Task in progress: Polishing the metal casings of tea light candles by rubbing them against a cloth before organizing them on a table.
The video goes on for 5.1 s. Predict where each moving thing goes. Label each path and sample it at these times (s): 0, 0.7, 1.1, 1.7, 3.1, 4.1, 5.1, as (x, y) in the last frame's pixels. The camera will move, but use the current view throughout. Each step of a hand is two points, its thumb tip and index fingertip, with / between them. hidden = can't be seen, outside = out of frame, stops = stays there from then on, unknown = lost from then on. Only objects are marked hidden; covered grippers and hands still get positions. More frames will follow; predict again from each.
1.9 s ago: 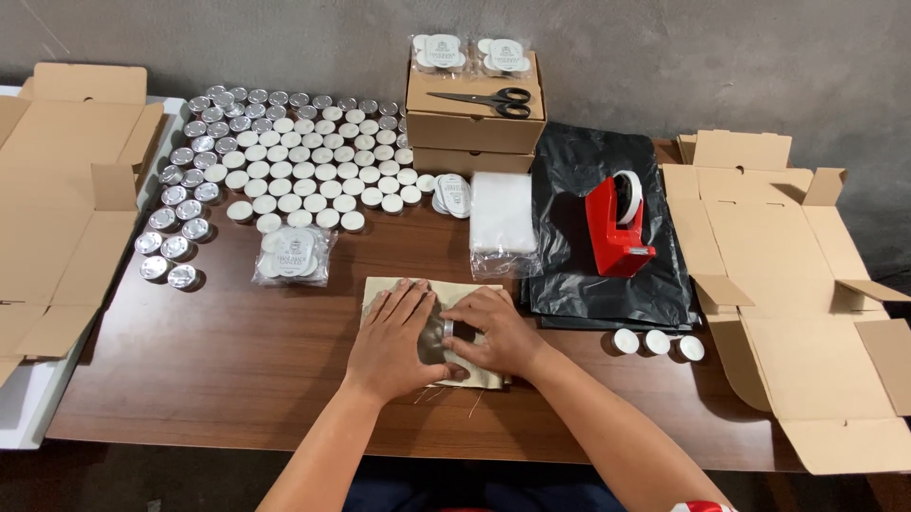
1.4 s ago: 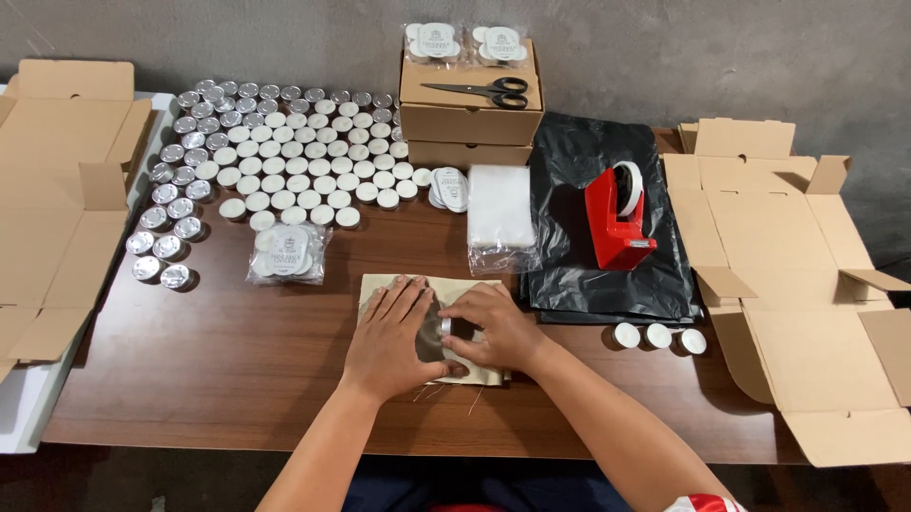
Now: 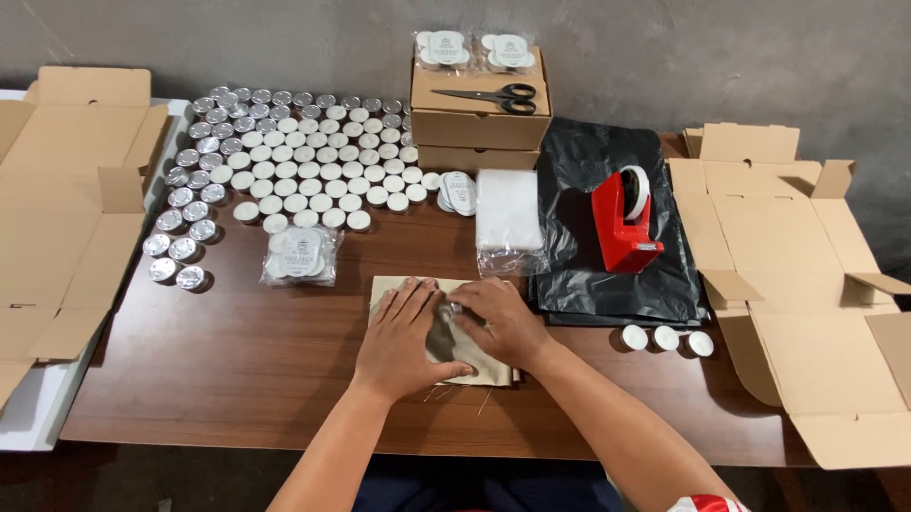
white tea light candle in metal casing: (455, 309) (455, 315) (457, 308) (457, 308) (458, 329) (464, 320) (485, 315)
right hand: (454, 317)/(447, 301) (451, 328)/(452, 305) (455, 308)/(451, 301) (452, 319)/(454, 297) (452, 329)/(448, 319) (450, 334)/(454, 317) (471, 327)/(473, 306)

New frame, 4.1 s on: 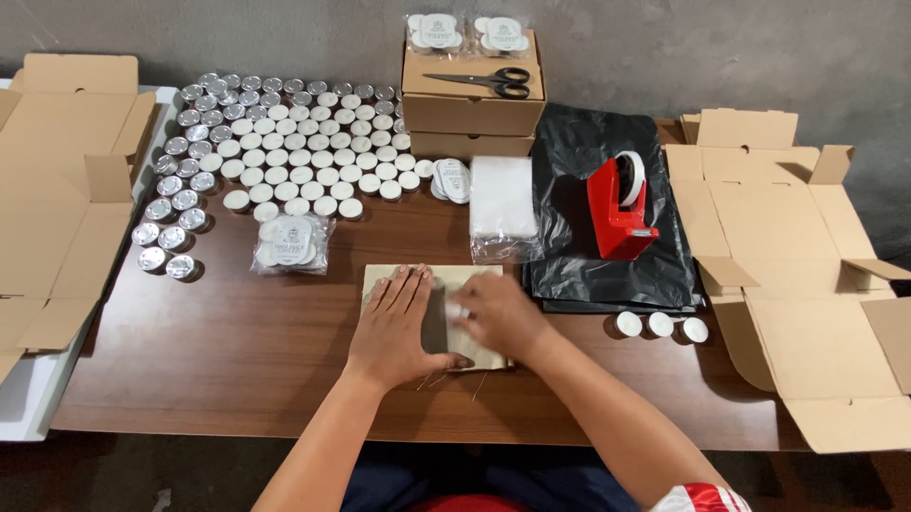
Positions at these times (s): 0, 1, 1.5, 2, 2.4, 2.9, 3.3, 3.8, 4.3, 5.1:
white tea light candle in metal casing: (457, 309) (478, 304) (549, 300) (634, 326) stops
white tea light candle in metal casing: (350, 209) (350, 209) (350, 209) (350, 209) (350, 209) (350, 209) (322, 209) (406, 253) (450, 311) (459, 314)
left hand: (468, 368)/(429, 277) (465, 372)/(428, 278) (464, 375)/(427, 280) (464, 373)/(427, 281) (466, 371)/(427, 280) (463, 367)/(429, 281) (373, 231)/(355, 211) (415, 262)/(421, 230) (457, 362)/(427, 282) (454, 373)/(425, 281)
right hand: (443, 323)/(447, 306) (463, 316)/(466, 295) (542, 315)/(542, 285) (603, 336)/(612, 321) (635, 365)/(673, 333) (624, 363)/(652, 331) (608, 354)/(630, 325) (608, 352)/(631, 324) (470, 332)/(465, 302) (448, 329)/(448, 305)

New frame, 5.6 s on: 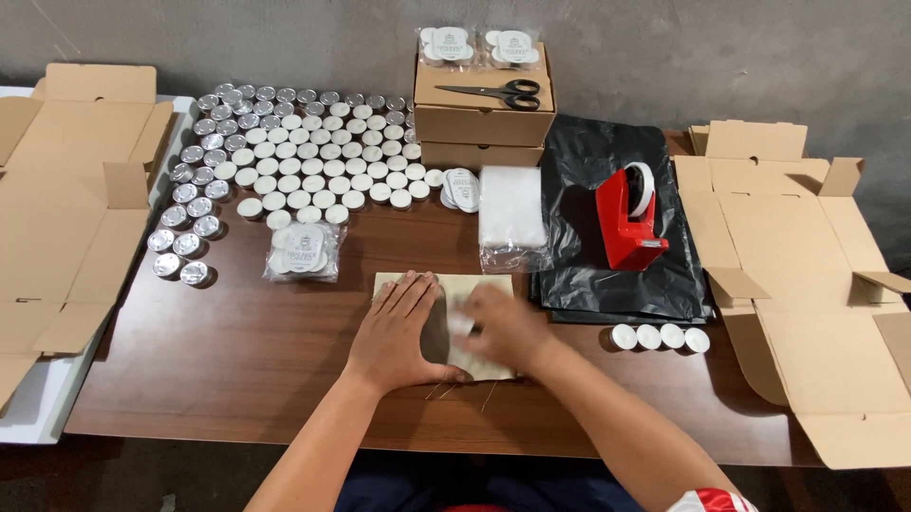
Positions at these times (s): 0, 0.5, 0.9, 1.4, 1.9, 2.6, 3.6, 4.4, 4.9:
white tea light candle in metal casing: (461, 324) (466, 322) (472, 308) (466, 308) (451, 329) (445, 346) (452, 310) (456, 329) (450, 328)
right hand: (450, 337)/(455, 312) (451, 338)/(452, 314) (460, 317)/(462, 294) (461, 321)/(456, 294) (447, 340)/(448, 317) (445, 358)/(437, 335) (447, 322)/(447, 299) (450, 338)/(452, 318) (447, 342)/(446, 318)

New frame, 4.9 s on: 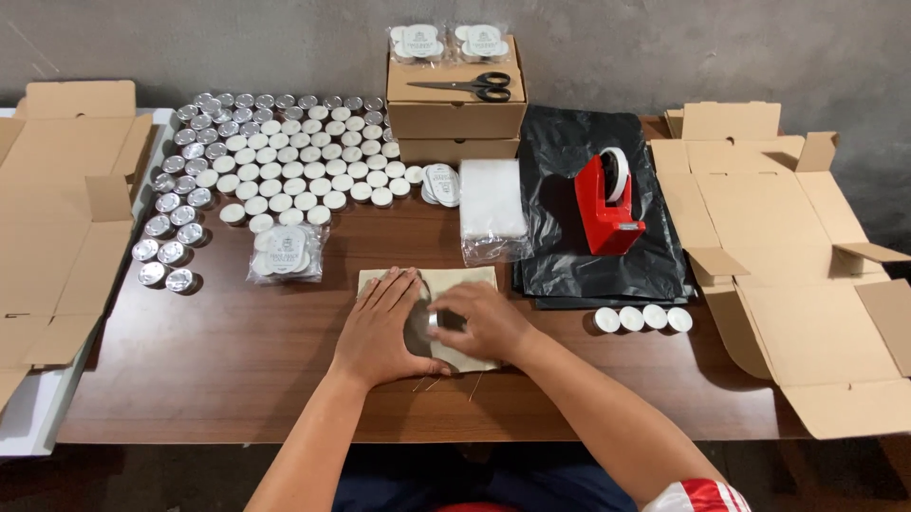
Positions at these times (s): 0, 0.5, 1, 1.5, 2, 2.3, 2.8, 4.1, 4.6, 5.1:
white tea light candle in metal casing: (433, 321) (436, 309) (434, 305) (435, 310) (438, 307) (439, 324) (439, 313) (438, 302) (434, 305) (436, 318)
right hand: (430, 335)/(428, 312) (429, 325)/(429, 300) (429, 320)/(428, 296) (427, 324)/(430, 298) (438, 301)/(431, 296) (432, 335)/(432, 318) (434, 326)/(435, 302) (431, 312)/(432, 288) (430, 317)/(431, 294) (430, 333)/(430, 309)

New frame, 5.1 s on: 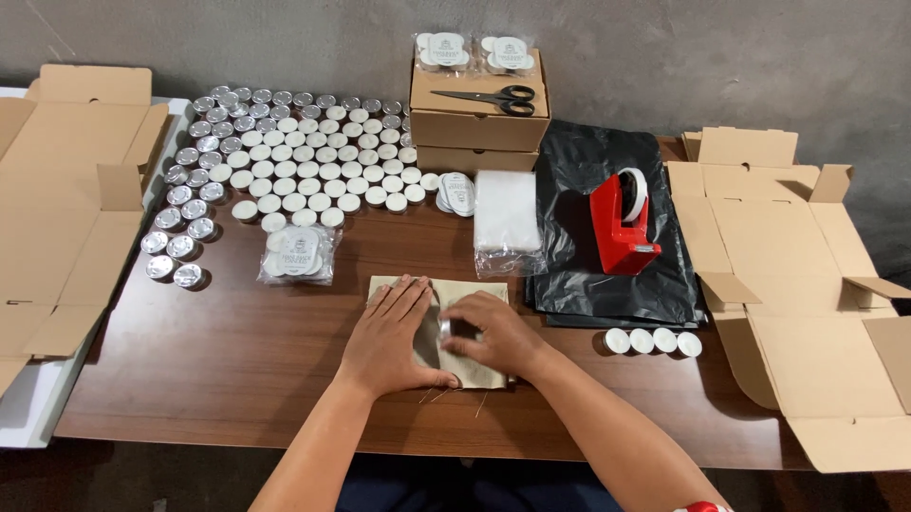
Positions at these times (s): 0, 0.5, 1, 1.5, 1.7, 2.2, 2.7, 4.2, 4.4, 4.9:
right hand: (439, 345)/(439, 321) (443, 331)/(449, 308) (443, 328)/(449, 305) stops

